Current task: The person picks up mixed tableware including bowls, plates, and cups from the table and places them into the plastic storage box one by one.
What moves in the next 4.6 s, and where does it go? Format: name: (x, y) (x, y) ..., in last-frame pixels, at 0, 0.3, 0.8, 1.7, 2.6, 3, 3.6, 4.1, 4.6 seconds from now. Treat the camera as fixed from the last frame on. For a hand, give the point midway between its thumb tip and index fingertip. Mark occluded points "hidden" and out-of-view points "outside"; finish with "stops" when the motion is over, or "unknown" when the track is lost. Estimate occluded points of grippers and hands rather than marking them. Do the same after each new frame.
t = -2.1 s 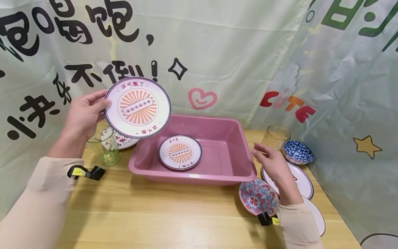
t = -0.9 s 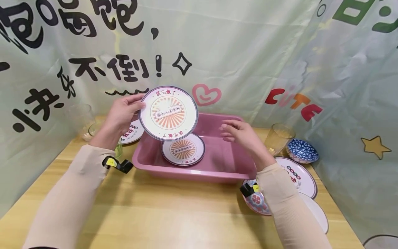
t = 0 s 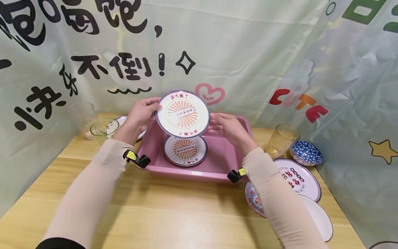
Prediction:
white plate with orange sunburst pattern: (183, 114) (185, 115) (188, 118) (187, 128) (187, 135) (187, 139) (186, 142) (186, 145) (185, 146)
left hand: (164, 101) (167, 102) (171, 106) (173, 115) (173, 122) (172, 126) (170, 131) (169, 133) (169, 134)
right hand: (213, 115) (213, 116) (213, 118) (212, 128) (211, 136) (210, 140) (210, 144) stops

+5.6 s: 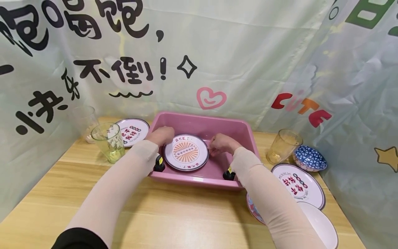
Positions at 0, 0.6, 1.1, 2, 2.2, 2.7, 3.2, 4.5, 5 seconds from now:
left hand: (170, 140) (174, 138) (173, 136) (168, 129) (162, 129) (143, 125) (117, 118) (94, 133) unknown
right hand: (213, 149) (218, 142) (221, 139) (243, 139) (249, 141) (256, 147) (261, 152) stops

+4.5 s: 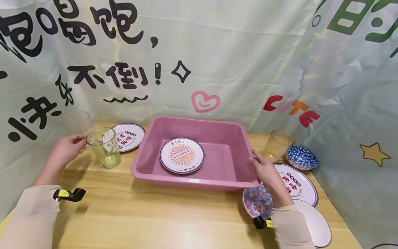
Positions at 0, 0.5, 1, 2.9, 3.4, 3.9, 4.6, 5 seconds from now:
white plate with red Chinese characters: (126, 138) (126, 138) (126, 138) hidden (133, 130) (126, 127) (115, 122) (115, 117)

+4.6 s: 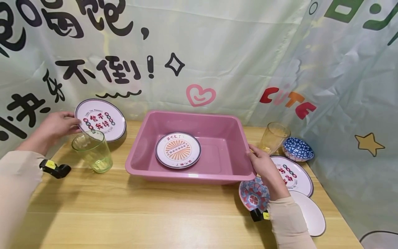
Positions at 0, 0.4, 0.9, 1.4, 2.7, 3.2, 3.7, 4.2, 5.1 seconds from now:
white plate with red Chinese characters: (100, 120) (99, 114) (94, 106) (95, 101) (124, 99) (137, 103) (148, 108) (155, 111) (169, 115)
left hand: (82, 120) (79, 114) (75, 107) (74, 103) (101, 99) (115, 102) (127, 107) (135, 110) (149, 113)
right hand: (251, 147) (252, 147) (252, 147) (252, 147) (252, 148) (251, 152) (253, 148) (245, 135) (225, 124)

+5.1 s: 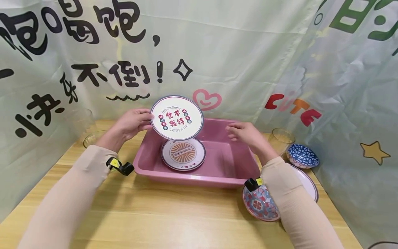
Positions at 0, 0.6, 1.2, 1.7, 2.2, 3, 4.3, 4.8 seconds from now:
white plate with red Chinese characters: (177, 118) (186, 117) (188, 119) (187, 123) (187, 127) (186, 133) (186, 144) (185, 147)
left hand: (157, 115) (166, 114) (171, 114) (171, 116) (172, 120) (170, 123) (166, 137) (166, 140)
right hand: (230, 127) (219, 122) (217, 117) (213, 120) (211, 126) (210, 131) (209, 143) (209, 146)

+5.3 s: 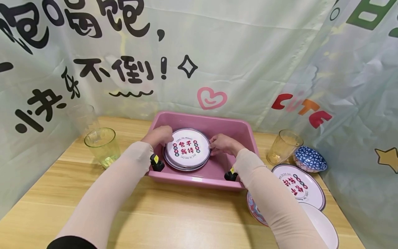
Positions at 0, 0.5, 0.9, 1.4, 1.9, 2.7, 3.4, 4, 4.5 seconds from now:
left hand: (172, 140) (171, 140) (171, 141) (172, 140) (174, 133) (162, 122) (152, 129) (155, 134) (154, 138)
right hand: (212, 147) (211, 147) (211, 147) (213, 145) (216, 139) (236, 131) (261, 137) (283, 148) (302, 160)

